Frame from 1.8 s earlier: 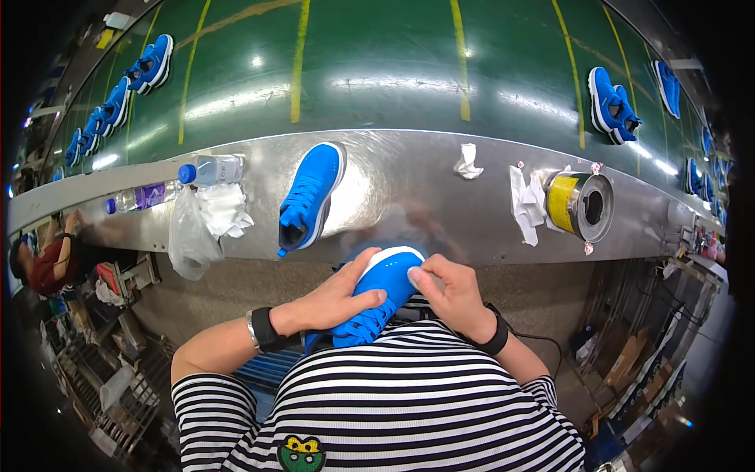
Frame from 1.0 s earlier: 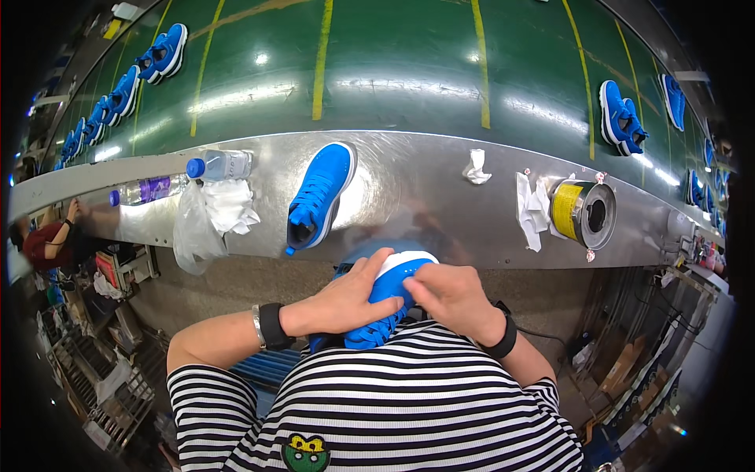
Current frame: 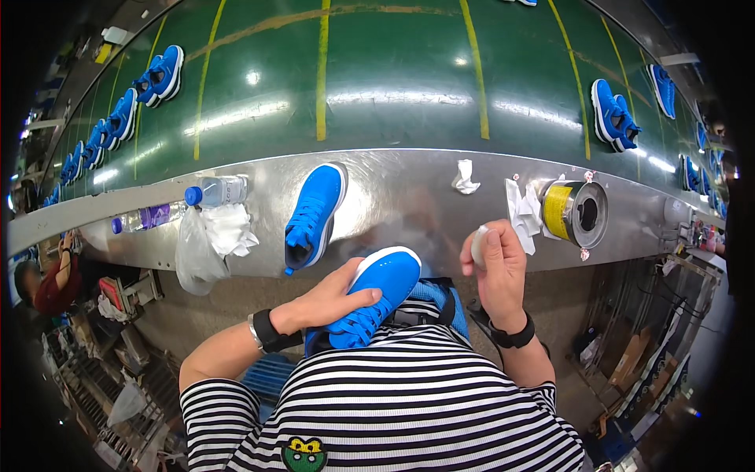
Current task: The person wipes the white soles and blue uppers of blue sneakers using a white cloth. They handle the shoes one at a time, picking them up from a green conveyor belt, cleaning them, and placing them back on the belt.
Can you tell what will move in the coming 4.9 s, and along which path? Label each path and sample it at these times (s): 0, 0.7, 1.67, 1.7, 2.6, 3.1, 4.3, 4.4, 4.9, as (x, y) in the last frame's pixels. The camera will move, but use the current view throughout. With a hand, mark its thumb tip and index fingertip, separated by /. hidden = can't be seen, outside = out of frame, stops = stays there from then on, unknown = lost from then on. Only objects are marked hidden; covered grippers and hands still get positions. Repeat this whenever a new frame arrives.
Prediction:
blue sneaker with white sole: (372, 297) (373, 288) (385, 303) (390, 308) (384, 285) (387, 269) (396, 239) (397, 241) (390, 265)
small oval white cleaning pad: (479, 245) (432, 257) (419, 243) (428, 228) (493, 181) (407, 249) (473, 212) (453, 215) (399, 217)
left hand: (380, 295)/(374, 265) (375, 281)/(375, 250) (393, 304)/(390, 266) (394, 307)/(391, 267) (389, 291)/(383, 242) (395, 265)/(369, 218) (395, 223)/(378, 204) (396, 226)/(377, 207) (402, 246)/(387, 222)
right hand: (486, 236)/(469, 243) (434, 249)/(436, 254) (424, 245)/(433, 251) (435, 227)/(442, 235) (492, 175)/(486, 187) (407, 245)/(416, 247) (476, 205)/(473, 206) (457, 208)/(455, 210) (402, 210)/(410, 207)

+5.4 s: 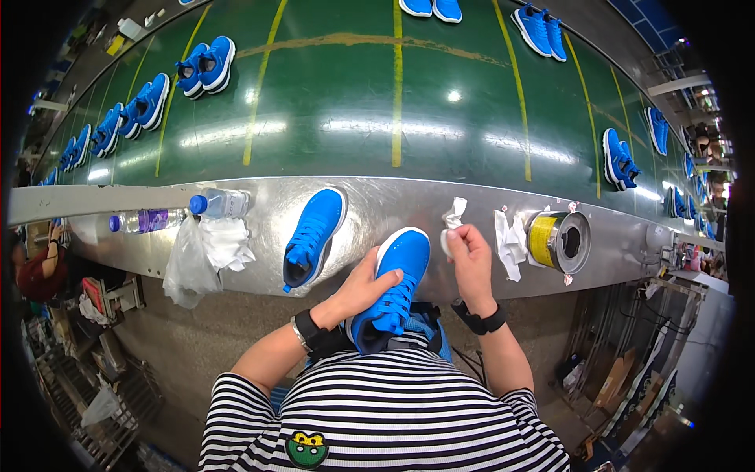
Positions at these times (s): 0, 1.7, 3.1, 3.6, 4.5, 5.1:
blue sneaker with white sole: (393, 287) (385, 293) (378, 292) (377, 286) (384, 260) (382, 246)
small oval white cleaning pad: (447, 242) (400, 255) (401, 262) (470, 197) (463, 234) (463, 234)
left hand: (400, 273)/(390, 251) (394, 278)/(374, 255) (385, 279)/(373, 253) (382, 274)/(375, 255) (376, 244)/(379, 232) (285, 264)/(279, 235)
right hand: (449, 233)/(447, 241) (400, 246)/(407, 253) (420, 230)/(410, 235) (469, 190)/(460, 191) (400, 294)/(419, 243) (391, 270)/(397, 242)

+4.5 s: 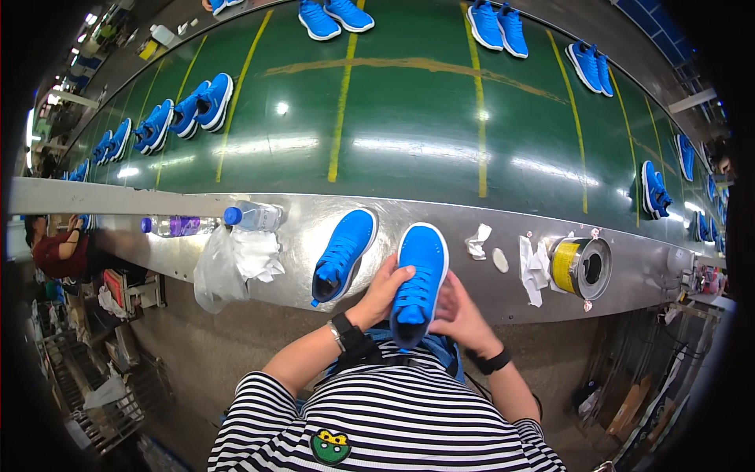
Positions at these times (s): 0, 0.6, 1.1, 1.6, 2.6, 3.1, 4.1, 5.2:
blue sneaker with white sole: (418, 283) (415, 268) (426, 257) (428, 244) (416, 235) (403, 231) (402, 257) (404, 244)
blue sneaker with white sole: (344, 255) (345, 256) (363, 242) (374, 238) (360, 230) (362, 231) (356, 260) (349, 234)
left hand: (411, 267)/(414, 255) (316, 280)/(311, 251) (346, 268)/(354, 264) (358, 261)/(367, 256) (343, 259)/(344, 235) (354, 268)/(333, 229) (331, 273)/(352, 233) (326, 215)/(347, 225)
right hand: (432, 317)/(453, 267) (423, 292)/(430, 264) (440, 277)/(431, 264) (447, 260)/(434, 254) (424, 264)/(436, 230) (404, 271)/(429, 229) (415, 286)/(410, 234) (424, 234)/(409, 242)

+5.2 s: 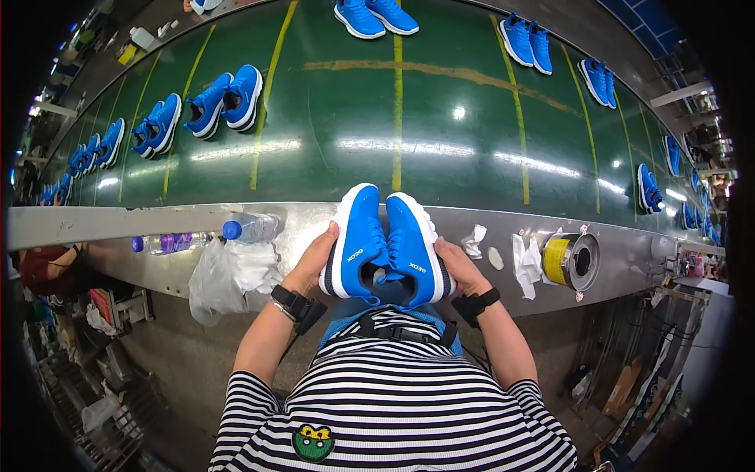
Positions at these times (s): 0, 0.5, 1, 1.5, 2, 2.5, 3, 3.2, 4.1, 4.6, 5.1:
blue sneaker with white sole: (414, 249) (421, 244) (417, 253) (400, 282) (404, 287) (400, 287) (396, 288) (391, 286) (419, 285) stops
small crumpled white cloth: (473, 242) (473, 242) (473, 242) (473, 238) (425, 244) (426, 261) (587, 271) (577, 263) (461, 261) (444, 255) (444, 254)
left hand: (334, 222)/(353, 231) (331, 218)/(350, 222) (381, 242)/(359, 209) (410, 254)/(394, 251) (413, 261)/(392, 253) (409, 265)/(390, 252) (406, 258)/(395, 251) (403, 257)/(391, 252) (430, 261)/(411, 250) (432, 268)/(412, 250) (432, 269)/(411, 254)
right hand: (436, 238)/(418, 246) (448, 231)/(427, 240) (440, 251)/(422, 247) (470, 247)/(471, 237) (425, 247)/(427, 243) (429, 264)/(432, 264) (589, 271)/(589, 269) (581, 265)/(580, 262) (470, 261)/(466, 253) (447, 255)/(447, 253) (446, 256)/(446, 255)

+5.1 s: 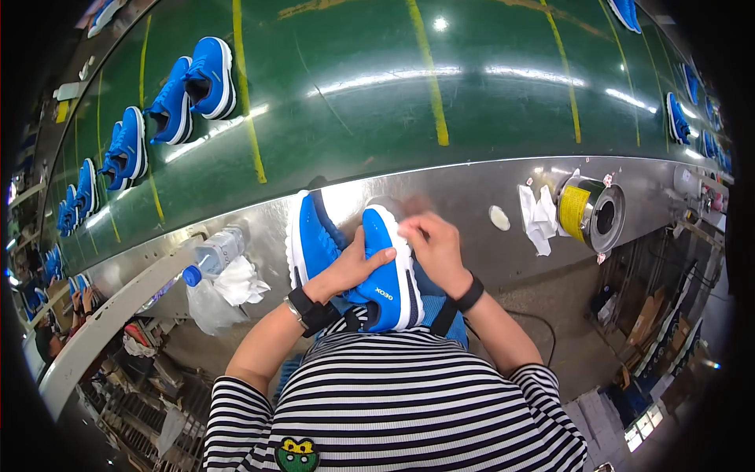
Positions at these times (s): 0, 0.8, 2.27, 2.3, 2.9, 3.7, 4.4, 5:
blue sneaker with white sole: (388, 268) (387, 267) (388, 267) (388, 265) (391, 264) (426, 231) (437, 230) (436, 232)
small crumpled white cloth: (401, 236) (414, 240) (414, 249) (417, 249) (454, 220) (463, 228) stops
left hand: (394, 250)/(376, 227) (394, 252)/(372, 228) (391, 256)/(373, 230) (391, 256)/(373, 229) (395, 236)/(377, 211) (388, 208)/(370, 190) (411, 269)/(413, 259) (399, 262)/(402, 257)
right hand: (406, 235)/(406, 234) (413, 242)/(413, 236) (406, 248)/(407, 244) (408, 252)/(410, 249) (460, 220)/(463, 211) (436, 249)/(430, 218) (447, 241)/(432, 225) (441, 247)/(437, 224)

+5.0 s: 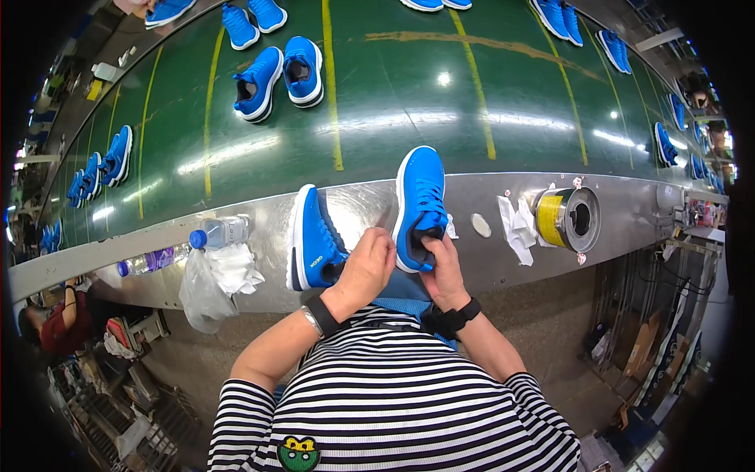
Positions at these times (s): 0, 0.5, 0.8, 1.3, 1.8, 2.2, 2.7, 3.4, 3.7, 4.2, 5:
blue sneaker with white sole: (420, 208) (418, 208) (405, 218) (377, 223) (395, 212) (511, 88) (567, 77) (577, 104) stops
blue sneaker with white sole: (313, 238) (313, 238) (318, 232) (342, 221) (355, 218) (479, 98) (537, 80) (548, 87) stops
small crumpled white cloth: (451, 228) (451, 228) (451, 228) (451, 228) (451, 228) (451, 228) (451, 228) (473, 210) (485, 213) stops
blue sneaker with white sole: (258, 84) (258, 84) (258, 84) (258, 84) (258, 84) (282, 54) (307, 48) (304, 203) (309, 243) (314, 253) (317, 256)
blue sneaker with white sole: (303, 72) (303, 72) (303, 72) (303, 72) (303, 72) (303, 72) (340, 45) (344, 217) (366, 228) (383, 237) (396, 235)
left hand: (389, 251)/(391, 243) (365, 285)/(358, 279) (323, 268)/(308, 252) (320, 232)/(324, 226) (340, 240)/(340, 223) (279, 126)/(278, 101) (320, 113)/(326, 86) (330, 269)/(325, 249) (326, 286)/(312, 265) (321, 273)/(325, 257) (321, 262)/(329, 250)
right hand: (426, 238)/(424, 221) (432, 235)/(423, 223) (425, 246)/(417, 233) (408, 246)/(420, 228) (384, 272)/(373, 253) (501, 139)/(498, 124) (546, 126)/(548, 103) (444, 239)/(450, 220) (396, 263)/(408, 228) (402, 258)/(395, 242) (413, 253)/(406, 241)

